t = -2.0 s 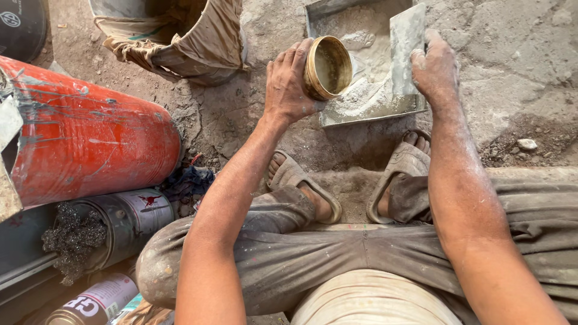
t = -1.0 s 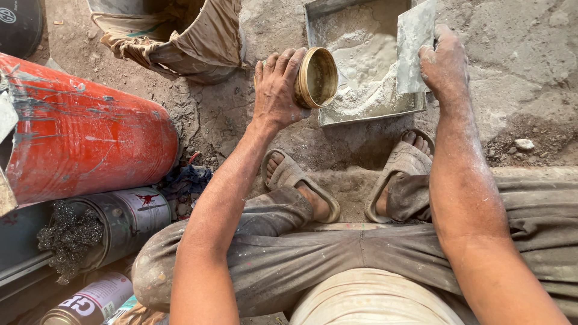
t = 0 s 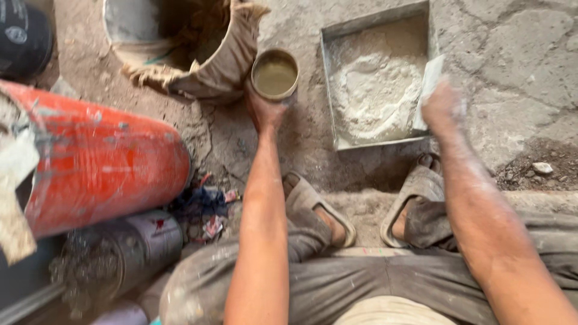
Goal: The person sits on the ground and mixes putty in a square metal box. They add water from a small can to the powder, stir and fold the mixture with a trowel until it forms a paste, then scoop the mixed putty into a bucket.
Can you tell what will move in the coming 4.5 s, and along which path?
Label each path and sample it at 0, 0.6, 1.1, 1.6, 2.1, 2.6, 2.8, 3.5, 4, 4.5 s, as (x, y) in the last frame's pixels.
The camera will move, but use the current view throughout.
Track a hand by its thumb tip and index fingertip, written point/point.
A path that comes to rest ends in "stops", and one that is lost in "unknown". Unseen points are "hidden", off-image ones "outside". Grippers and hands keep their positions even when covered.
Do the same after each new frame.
small gold tin can: (275, 76) (273, 97) stops
flat rectangular metal scraper: (429, 90) (406, 85) (375, 53) (378, 44) (364, 37) (399, 120) (388, 105) (392, 64) (360, 47) (360, 57)
square metal mixing box: (379, 78) (389, 87) (390, 87) (391, 86) (388, 90) (388, 87) (388, 88) (387, 92) stops
left hand: (286, 87)/(252, 63) (340, 126)/(329, 109) (328, 113)/(332, 112) (323, 110)/(330, 116) (321, 109)/(324, 113) (334, 122)/(324, 113) (321, 113)/(322, 115) (316, 114)/(320, 118) (318, 110)/(321, 116) (324, 108)/(324, 116)
right hand: (427, 89)/(436, 77) (410, 77)/(417, 90) (390, 55)/(390, 68) (396, 44)/(392, 42) (385, 45)/(379, 47) (393, 116)/(418, 99) (383, 103)/(414, 91) (392, 69)/(418, 54) (377, 45)/(378, 62) (377, 50)/(369, 54)

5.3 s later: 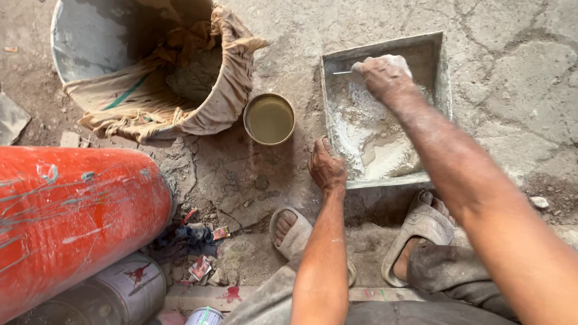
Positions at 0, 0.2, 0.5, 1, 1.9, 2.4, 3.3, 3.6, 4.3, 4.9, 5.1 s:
flat rectangular metal scraper: (348, 74) (356, 102) (377, 114) (381, 75) (419, 166) (372, 186) (403, 99) (362, 116) (345, 116) (374, 150) (368, 104)
square metal mixing box: (388, 112) (388, 115) (391, 119) (388, 116) (393, 132) stops
left hand: (325, 145)/(323, 139) (328, 146)/(327, 144) (337, 145)/(329, 144) (335, 143)/(331, 144) (342, 174)/(338, 165) stops
right hand: (373, 70)/(359, 69) (383, 98)/(375, 100) (403, 109)/(394, 112) (404, 82)/(391, 74) (406, 168)/(419, 164) (379, 176)/(387, 167) (409, 110)/(405, 100) (382, 129)/(373, 121) (360, 141)/(353, 142) (389, 151)/(378, 144) (393, 108)/(394, 109)

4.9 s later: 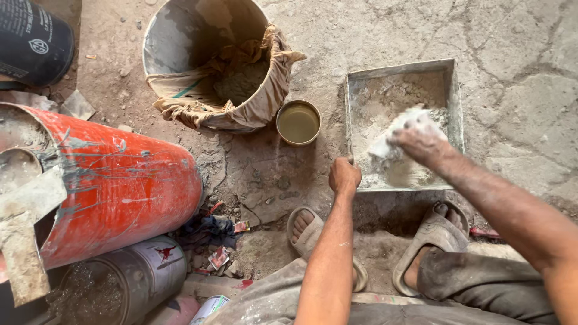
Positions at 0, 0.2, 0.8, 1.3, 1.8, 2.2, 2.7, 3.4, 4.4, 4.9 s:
small gold tin can: (298, 123) (298, 123) (298, 123) (298, 123) (298, 123) (298, 123) (298, 123) (298, 123) (301, 127) (343, 132)
flat rectangular metal scraper: (390, 140) (386, 98) (378, 102) (394, 90) (402, 112) (450, 131) (431, 150) (421, 96) (424, 154) (425, 156)
left hand: (357, 165)/(355, 160) (357, 165)/(354, 158) (356, 164)/(353, 157) (357, 165)/(355, 161) (357, 165)/(354, 158) (359, 166)/(357, 159) (359, 168)/(356, 162) (360, 167)/(358, 161) (328, 136)/(271, 134) (362, 155)/(334, 128)
right hand: (403, 141)/(393, 135) (408, 101)/(409, 103) (385, 106)/(375, 105) (419, 100)/(409, 97) (418, 119)/(411, 114) (438, 138)/(444, 141) (416, 158)/(431, 151) (423, 115)/(424, 109) (436, 157)/(431, 158) (436, 157)/(430, 149)

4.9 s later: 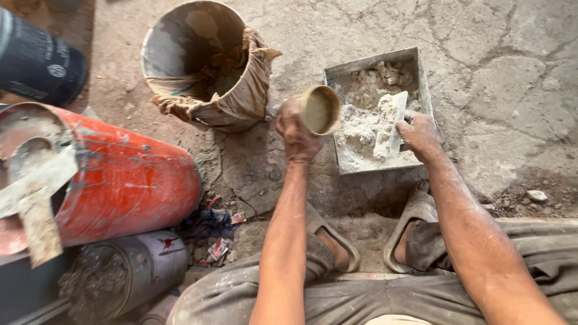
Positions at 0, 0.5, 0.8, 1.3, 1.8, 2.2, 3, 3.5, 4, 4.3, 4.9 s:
small gold tin can: (316, 111) (332, 114) (326, 111) (310, 116) (320, 119) (299, 144) (301, 152) stops
flat rectangular metal scraper: (391, 125) (398, 128) (400, 125) (396, 128) (396, 129) (406, 128) (405, 129) (417, 120) (408, 100) (397, 102) (387, 102)
T-shaped putty trowel: (34, 194) (34, 194) (34, 194) (34, 194) (34, 194) (34, 194) (46, 174) (278, 79) (399, 110) (392, 108) (381, 111)
left hand: (333, 127)/(300, 100) (345, 132)/(354, 98) (333, 129)/(346, 95) (317, 129)/(332, 100) (332, 135)/(311, 102) (310, 159)/(272, 139) (101, 201)/(34, 195) (260, 136)/(248, 121) (391, 147)/(389, 142) (393, 145)/(389, 136) (386, 144)/(382, 137)
right hand: (400, 124)/(395, 118) (401, 124)/(398, 118) (403, 121)/(400, 114) (401, 124)/(396, 122) (405, 128)/(398, 125) (415, 131)/(410, 121) (408, 123)/(405, 119) (426, 117)/(424, 114) (423, 107)/(421, 113) (400, 118)/(405, 108) (398, 129)/(401, 123)

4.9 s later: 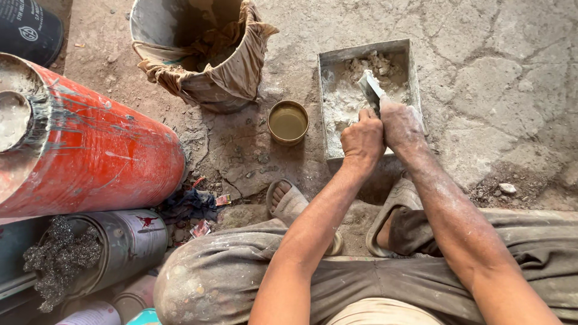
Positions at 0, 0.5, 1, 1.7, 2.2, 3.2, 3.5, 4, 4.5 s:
flat rectangular metal scraper: (375, 88) (371, 97) (371, 102) (362, 108) (403, 113) (396, 106) (378, 118) (410, 108) (358, 129)
T-shaped putty trowel: (368, 96) (363, 104) (364, 110) (346, 132) (345, 132) (357, 121) (348, 110) (343, 122) (313, 117)
left hand: (371, 128)/(368, 121) (367, 133)/(363, 127) (368, 138)/(364, 131) (357, 151)/(340, 145) (351, 149)/(354, 150) (356, 144)/(359, 152) (354, 138)/(358, 142) (327, 146)/(321, 123) (304, 141)/(294, 120)
right hand: (383, 114)/(386, 108) (380, 122)/(381, 119) (381, 124)/(383, 124) (377, 116)/(384, 122) (411, 116)/(415, 115) (402, 104)/(404, 101) (383, 119)/(381, 118) (425, 108)/(423, 108) (377, 130)/(367, 131)

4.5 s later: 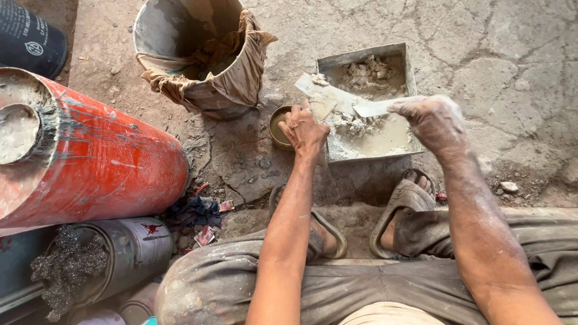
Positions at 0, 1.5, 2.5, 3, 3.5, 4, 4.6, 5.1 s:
flat rectangular metal scraper: (384, 107) (410, 81) (390, 85) (375, 72) (360, 44) (373, 80) (393, 51) (374, 91)
T-shaped putty trowel: (327, 99) (291, 89) (294, 95) stops
square metal mixing box: (369, 103) (369, 103) (372, 99) (375, 102) (381, 105) stops
left hand: (317, 127)/(305, 105) (303, 111)/(262, 85) (333, 129)/(331, 120) (336, 124)/(333, 121) (340, 127)/(336, 123) stops
right hand: (407, 106)/(394, 109) (401, 86)/(411, 89) (387, 76)/(389, 87) (392, 66)/(381, 72) (372, 48)/(370, 45) (376, 88)/(372, 83) (394, 62)/(395, 59) (380, 87)/(371, 91)

